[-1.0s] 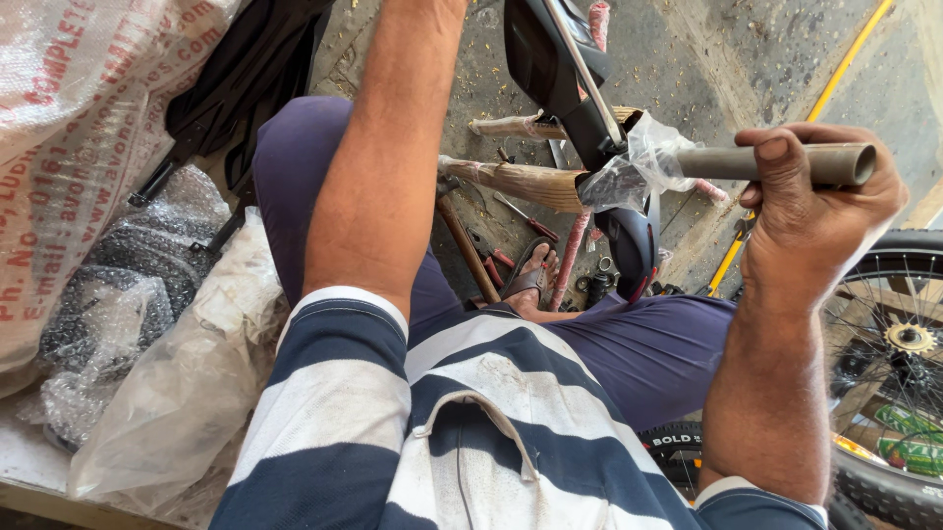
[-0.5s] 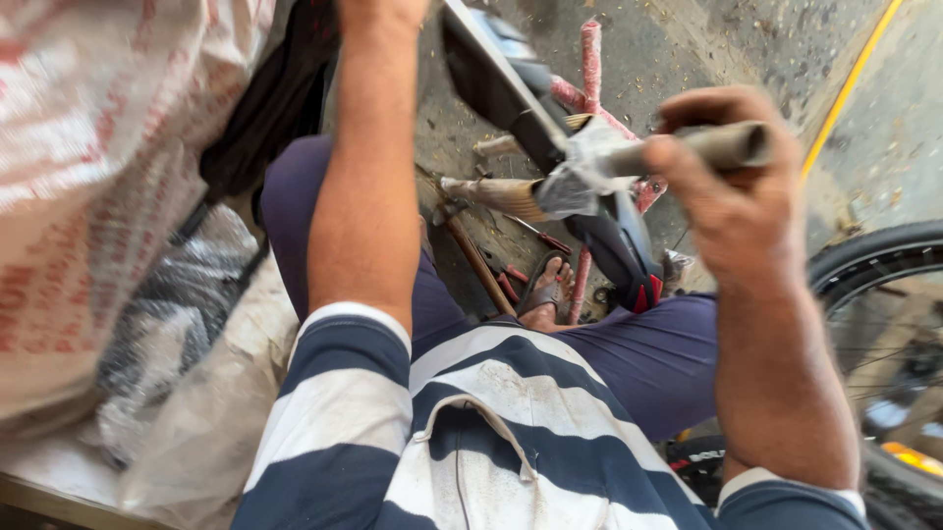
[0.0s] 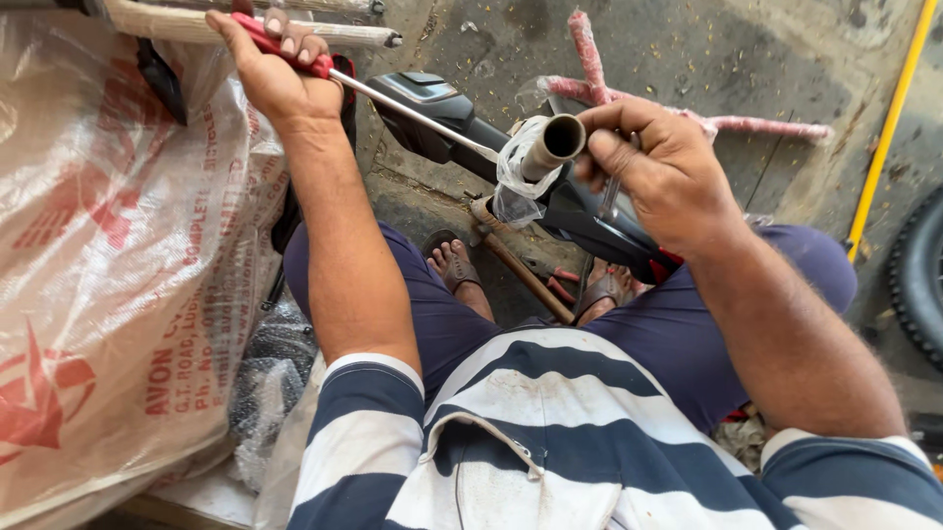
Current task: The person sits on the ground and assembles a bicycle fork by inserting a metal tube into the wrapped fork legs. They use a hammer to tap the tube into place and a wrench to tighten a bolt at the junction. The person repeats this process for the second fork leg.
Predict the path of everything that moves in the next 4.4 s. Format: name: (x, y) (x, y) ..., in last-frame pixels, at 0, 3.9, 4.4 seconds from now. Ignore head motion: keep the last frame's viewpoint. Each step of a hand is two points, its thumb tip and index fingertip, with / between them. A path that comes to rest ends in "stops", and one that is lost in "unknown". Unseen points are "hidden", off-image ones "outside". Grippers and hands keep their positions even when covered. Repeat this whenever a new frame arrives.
wrapped bicycle fork with metal tube and black mudguard: (523, 177) (633, 142) (537, 170)
long red-handled screwdriver: (346, 81) (313, 92) (343, 210)
left hand: (193, 5)/outside (339, 95)/(314, 101) (289, 154)/(248, 126)
right hand: (590, 146)/(572, 128) (678, 126)/(701, 103) (540, 165)/(563, 126)

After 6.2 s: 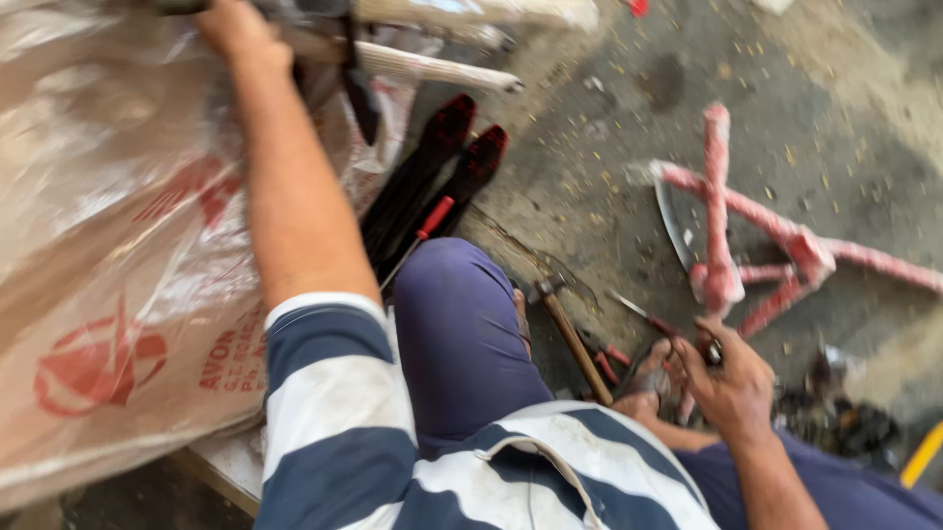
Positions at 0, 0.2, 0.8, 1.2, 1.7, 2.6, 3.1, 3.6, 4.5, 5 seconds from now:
wrapped bicycle fork with metal tube and black mudguard: (317, 26) (309, 9) (329, 21) stops
long red-handled screwdriver: (420, 238) (420, 238) (420, 238) (420, 238) (420, 238) (420, 238) (458, 209) (654, 321) (628, 307) (661, 282)
small silver wrench: hidden (639, 310) (621, 300) (621, 315) stops
red plastic-wrapped bicycle frame section: (718, 283) (718, 283) (718, 283) (718, 283) (656, 307) (675, 287) (705, 277) (734, 266) stops
wooden-handled hammer: (572, 336) (572, 336) (572, 336) (572, 336) (572, 336) (572, 336) (572, 336) (572, 336) (581, 310) (634, 299)
left hand: outside outside (235, 12)/(230, 18) (262, 31)/(241, 33) (438, 281)/(426, 265) (403, 235)/(405, 235) (423, 242)/(424, 234) (648, 311)/(655, 287) (641, 287)/(648, 264) (640, 282)/(646, 257)
right hand: (677, 343)/(699, 319) (643, 342)/(656, 315) (614, 309)/(624, 292) (678, 308)/(723, 305) (681, 289)/(702, 290) (687, 312)/(727, 278) unknown

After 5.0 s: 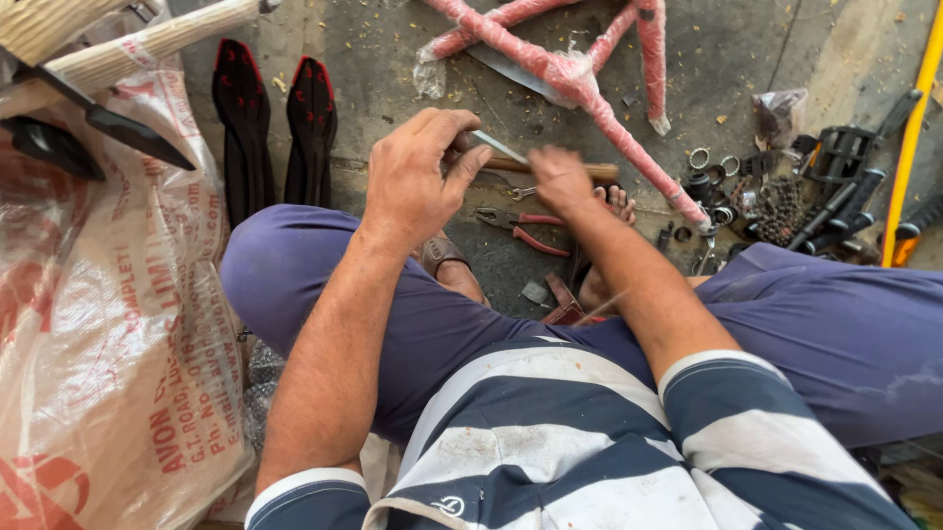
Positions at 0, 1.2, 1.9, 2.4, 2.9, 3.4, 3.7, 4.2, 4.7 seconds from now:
long red-handled screwdriver: (494, 144) hidden (568, 201) stops
red plastic-wrapped bicycle frame section: (570, 77) (473, 15) (427, 211) (419, 224) (421, 222) (414, 233) (423, 231) (416, 236) (421, 252)
left hand: (486, 155)/(475, 124) (504, 23)/outside (417, 252)/(380, 234) (419, 269)/(405, 277) (421, 260)/(397, 256) (476, 285)/(452, 246) (477, 311)/(477, 269) (417, 294)/(420, 260) (406, 253)/(403, 241)
right hand: (530, 164)/(524, 152) (493, 163)/(482, 164) (456, 239)/(441, 196) (446, 254)/(440, 197) (453, 247)/(439, 200) (469, 246)/(436, 212) (468, 247)/(446, 206) (451, 234)/(437, 221) (438, 271)/(442, 232)

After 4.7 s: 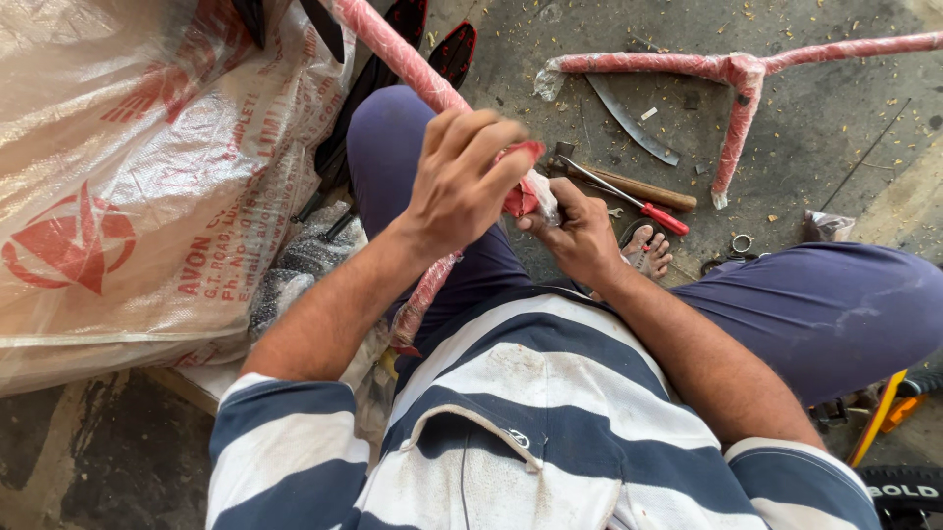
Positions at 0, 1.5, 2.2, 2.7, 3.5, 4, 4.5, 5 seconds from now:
red plastic-wrapped bicycle frame section: (519, 191) (535, 173) (529, 197) (520, 178) (513, 171) (524, 173) stops
left hand: (520, 173)/(528, 158) (525, 271)/(516, 251) (530, 204)/(529, 185) (525, 166)/(526, 157) (507, 159)/(515, 152) (515, 157)/(523, 155) (514, 152)/(521, 148) (520, 156)/(524, 156)
right hand: (516, 222)/(531, 195) (546, 182)/(524, 201) (503, 241)/(529, 181) (535, 212)/(547, 191) (536, 211)/(542, 199) (546, 208)/(560, 203) (543, 203)/(544, 194) (556, 195)/(568, 183)

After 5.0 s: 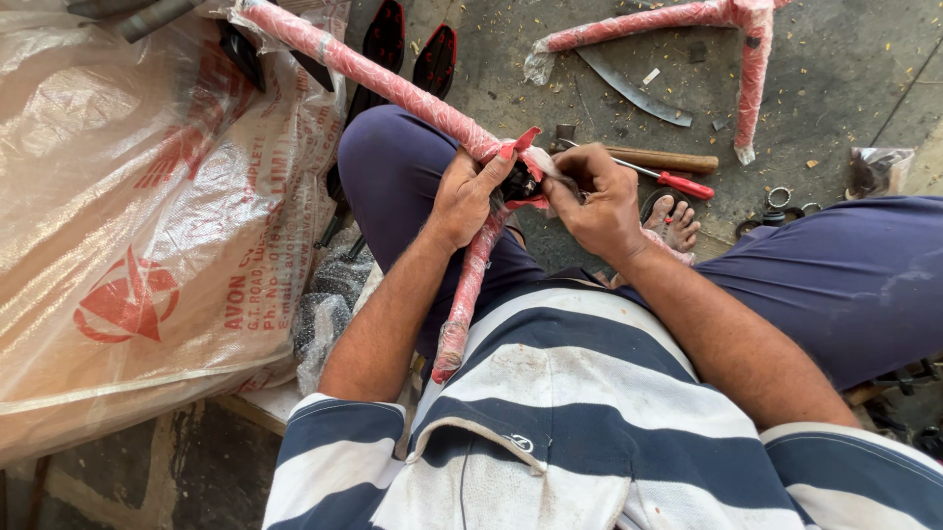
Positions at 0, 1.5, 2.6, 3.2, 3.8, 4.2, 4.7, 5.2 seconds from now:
red plastic-wrapped bicycle frame section: (516, 169) (509, 114) (516, 66) (516, 41) (529, 42) (528, 44) (516, 48) (522, 58)
wooden-handled hammer: (648, 158) (648, 158) (627, 168) (718, 126) (723, 99) (728, 86) (690, 123) (650, 155)
left hand: (505, 151)/(512, 149) (469, 88)/(516, 75) (476, 31)/(531, 54) (462, 15)/(532, 26) (479, 11)/(545, 24) (476, 14)/(538, 34) (510, 20)/(532, 33) (549, 47)/(543, 48)
right hand: (548, 183)/(558, 169) (587, 162)/(608, 146) (630, 170)/(629, 152) (689, 175)/(668, 165) (678, 118)/(643, 135) (707, 108)/(651, 139) (677, 103)/(661, 128) (615, 155)/(649, 147)

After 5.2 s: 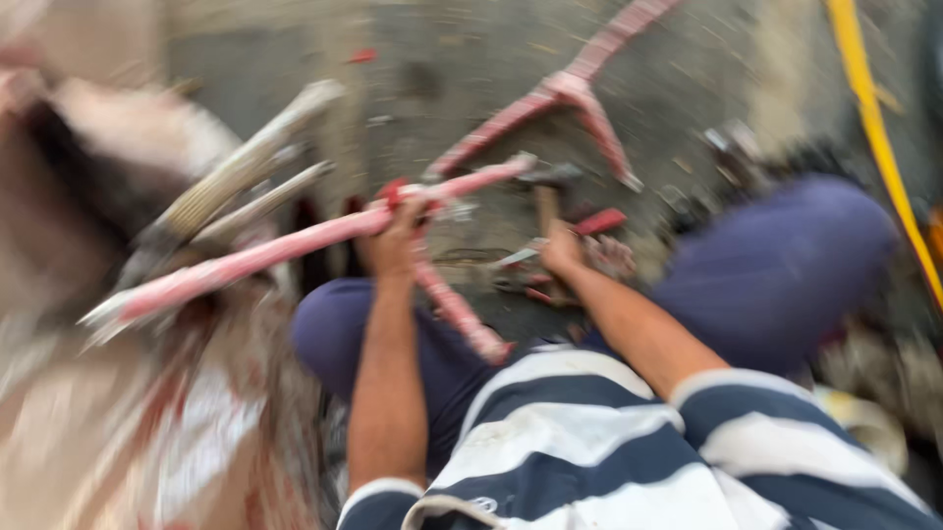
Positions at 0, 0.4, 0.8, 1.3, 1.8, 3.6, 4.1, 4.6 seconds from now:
red plastic-wrapped bicycle frame section: (405, 206) (413, 208) (404, 209) (405, 206) (414, 197) (428, 149) (451, 147) (459, 149)
wooden-handled hammer: (550, 218) (630, 231) hidden hidden hidden hidden hidden hidden
left hand: (420, 191)/(418, 191) (432, 199)/(424, 197) (435, 222)/(402, 194) (436, 226)/(406, 192) (449, 216)/(414, 194) (453, 177)/(431, 147) (475, 174)/(454, 144) (489, 176)/(451, 153)
right hand: (521, 232)/(544, 213) (548, 267)/(557, 235) (829, 282)/(853, 279) (750, 334)/(757, 335) (676, 308)/(697, 292) (802, 428)/(811, 427) (584, 486)/(570, 470) (596, 417)/(584, 399)

